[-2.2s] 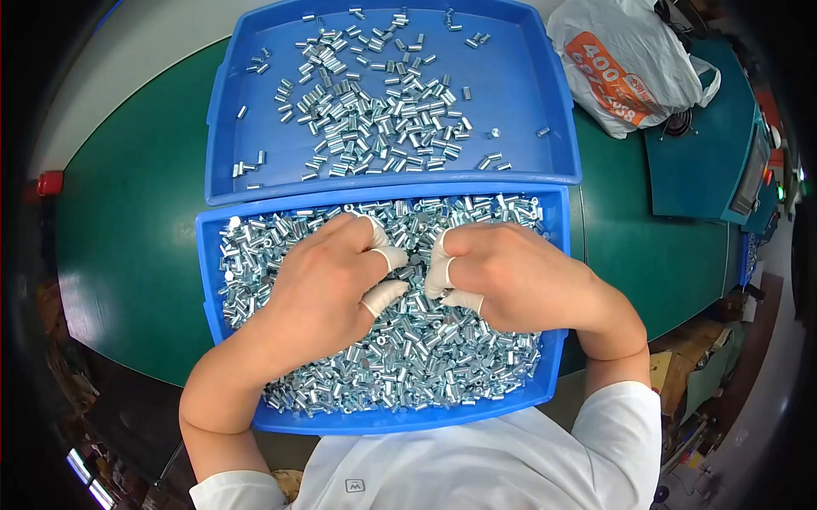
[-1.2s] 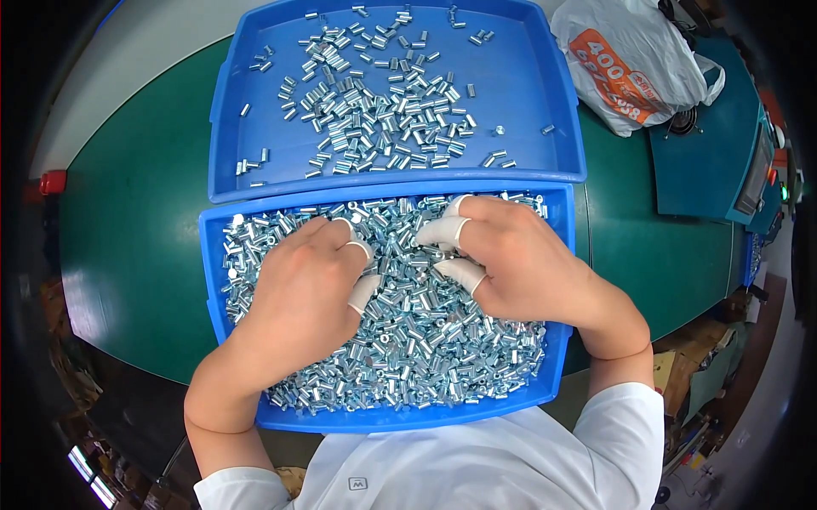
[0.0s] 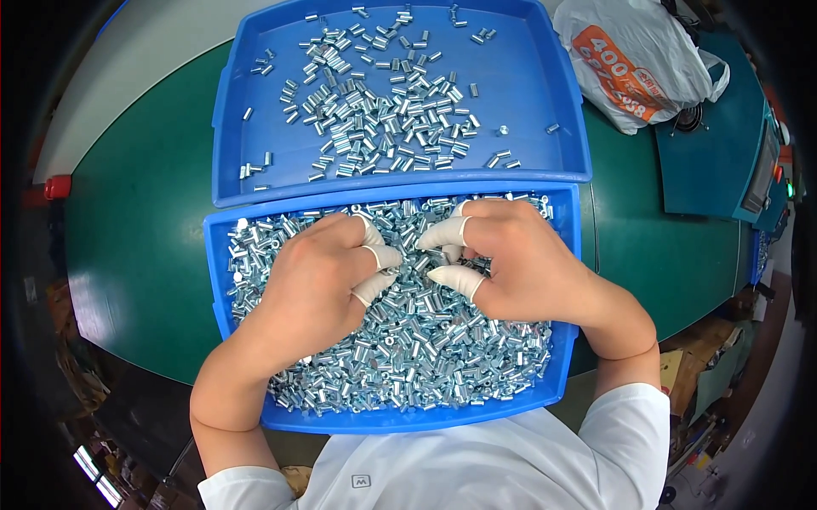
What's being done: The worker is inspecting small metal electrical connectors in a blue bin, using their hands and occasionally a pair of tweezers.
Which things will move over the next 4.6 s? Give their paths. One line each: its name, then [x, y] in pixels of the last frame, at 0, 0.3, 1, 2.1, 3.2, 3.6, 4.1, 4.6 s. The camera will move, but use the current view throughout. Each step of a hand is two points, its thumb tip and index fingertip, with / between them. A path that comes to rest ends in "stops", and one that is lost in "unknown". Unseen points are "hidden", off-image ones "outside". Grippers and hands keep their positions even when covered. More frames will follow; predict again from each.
left hand: [379, 281]/[395, 259] [379, 294]/[393, 275] [389, 281]/[396, 267] [392, 278]/[400, 258] [414, 314]/[419, 283] stops
right hand: [443, 275]/[428, 245] [445, 286]/[425, 267] [451, 251]/[452, 229] [450, 261]/[436, 244] [437, 298]/[431, 278] [442, 300]/[433, 281] stops

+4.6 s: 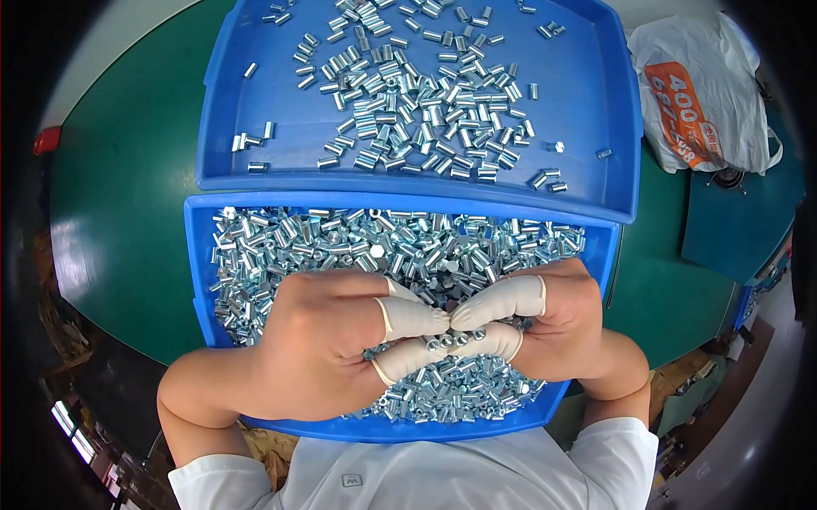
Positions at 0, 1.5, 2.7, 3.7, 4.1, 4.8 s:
bunch of small silver metal connectors: [456, 339] [447, 318] hidden hidden hidden hidden
left hand: [430, 348]/[444, 320] [433, 341]/[437, 312] [391, 196]/[368, 95] [369, 272]/[410, 260] [362, 275]/[389, 260] [353, 273]/[360, 263]
right hand: [462, 336]/[456, 316] [456, 337]/[449, 305] [489, 208]/[512, 114] [464, 257]/[458, 247] [464, 254]/[459, 242] [453, 272]/[449, 267]

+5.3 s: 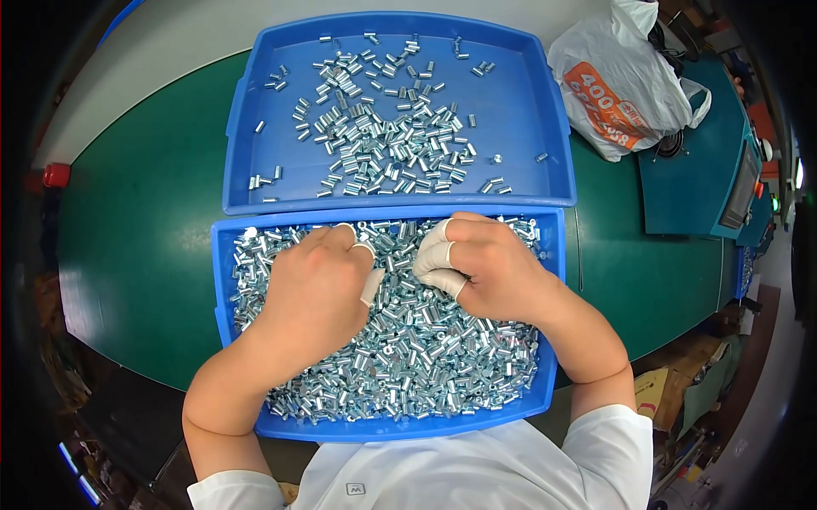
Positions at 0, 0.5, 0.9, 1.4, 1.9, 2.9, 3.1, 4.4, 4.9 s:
bunch of small silver metal connectors: hidden hidden hidden hidden [413, 265] [416, 291] [414, 290] [414, 309] [420, 316]
left hand: [365, 278]/[355, 270] [346, 287]/[368, 271] [347, 286]/[374, 270] [365, 280]/[386, 265] [403, 280]/[405, 253] [399, 308]/[399, 282] [400, 306]/[399, 282] [404, 323]/[403, 300] [409, 325]/[412, 301]
right hand: [430, 276]/[424, 267] [452, 263]/[413, 249] [455, 272]/[420, 262] [464, 272]/[426, 261] [431, 274]/[418, 254] [424, 307]/[412, 279] [425, 305]/[413, 280] [429, 315]/[419, 297] [433, 320]/[426, 302]

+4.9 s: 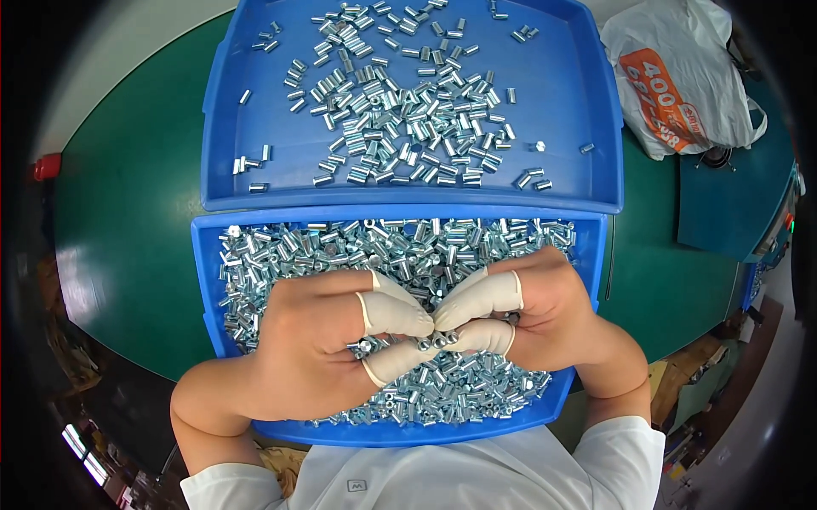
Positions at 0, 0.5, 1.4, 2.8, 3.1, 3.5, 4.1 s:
bunch of small silver metal connectors: [437, 340] [446, 342] [434, 255] hidden hidden hidden hidden
bunch of small silver metal connectors: hidden hidden hidden [436, 268] [433, 281] [431, 312] [436, 322]
left hand: [423, 349]/[429, 327] [425, 345]/[433, 323] [418, 279]/[423, 223] [386, 277]/[395, 262] [411, 290]/[409, 275] [423, 325]/[421, 297] [424, 335]/[429, 311]
right hand: [451, 342]/[445, 324] [452, 340]/[453, 321] [463, 275]/[439, 223] [462, 270]/[432, 250] [458, 276]/[450, 266] [448, 314]/[441, 300] [446, 327]/[442, 312]

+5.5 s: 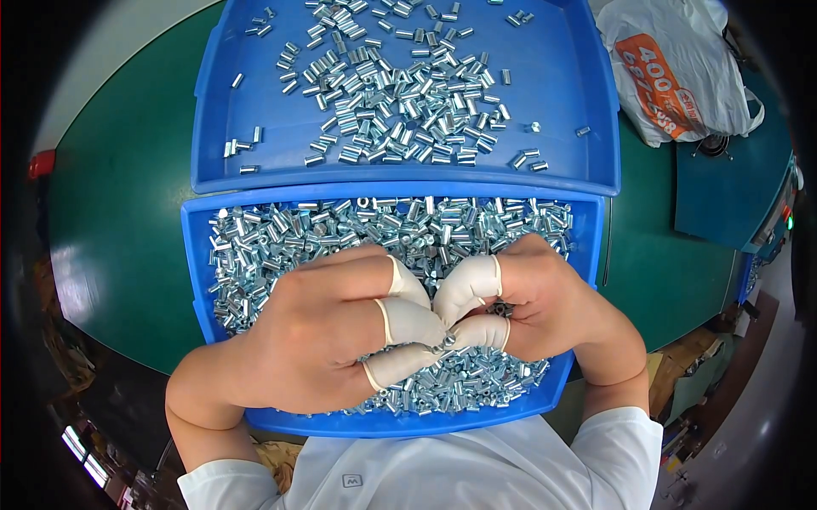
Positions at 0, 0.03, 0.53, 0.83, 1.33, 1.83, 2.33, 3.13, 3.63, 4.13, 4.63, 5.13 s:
bunch of small silver metal connectors: [444, 343] [444, 344] [446, 320] [446, 334] [452, 342] [460, 347] [468, 355] [468, 361] [464, 356] [459, 223] hidden hidden
left hand: [429, 350]/[434, 333] [430, 353]/[435, 335] [431, 336]/[433, 315] [430, 342]/[434, 324] [433, 357]/[439, 334] [433, 362]/[443, 339] [428, 369]/[441, 348] [425, 369]/[440, 349] [429, 368]/[438, 346] [425, 269]/[434, 197] [384, 225]/[401, 170] [387, 227]/[398, 203]
right hand: [446, 347]/[447, 326] [446, 348]/[447, 326] [443, 333]/[448, 304] [444, 336]/[448, 312] [447, 347]/[453, 324] [453, 358]/[462, 329] [455, 367]/[462, 337] [454, 368]/[466, 343] [455, 371]/[462, 339] [476, 257]/[461, 176] [494, 208]/[475, 155] unknown

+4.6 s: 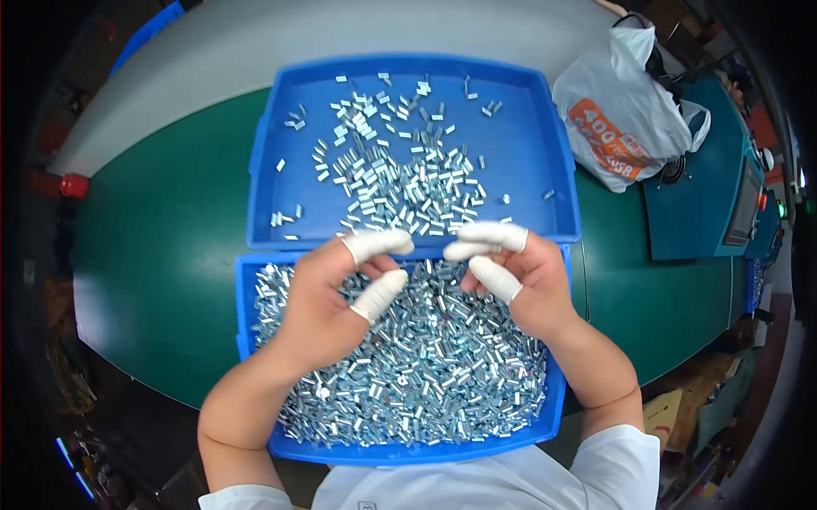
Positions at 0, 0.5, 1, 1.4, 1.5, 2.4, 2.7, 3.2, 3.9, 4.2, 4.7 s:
left hand: [397, 280]/[407, 242] [399, 283]/[406, 265] [392, 275]/[397, 257] [394, 273]/[401, 254] [396, 274]/[403, 255] [409, 339]/[423, 324] [406, 337]/[421, 324] [412, 339]/[424, 327] [406, 340]/[424, 326] [407, 337]/[425, 321] [404, 343]/[419, 327]
right hand: [474, 264]/[457, 228] outside/[612, 500] outside outside outside outside outside outside outside outside [465, 360]/[456, 344]

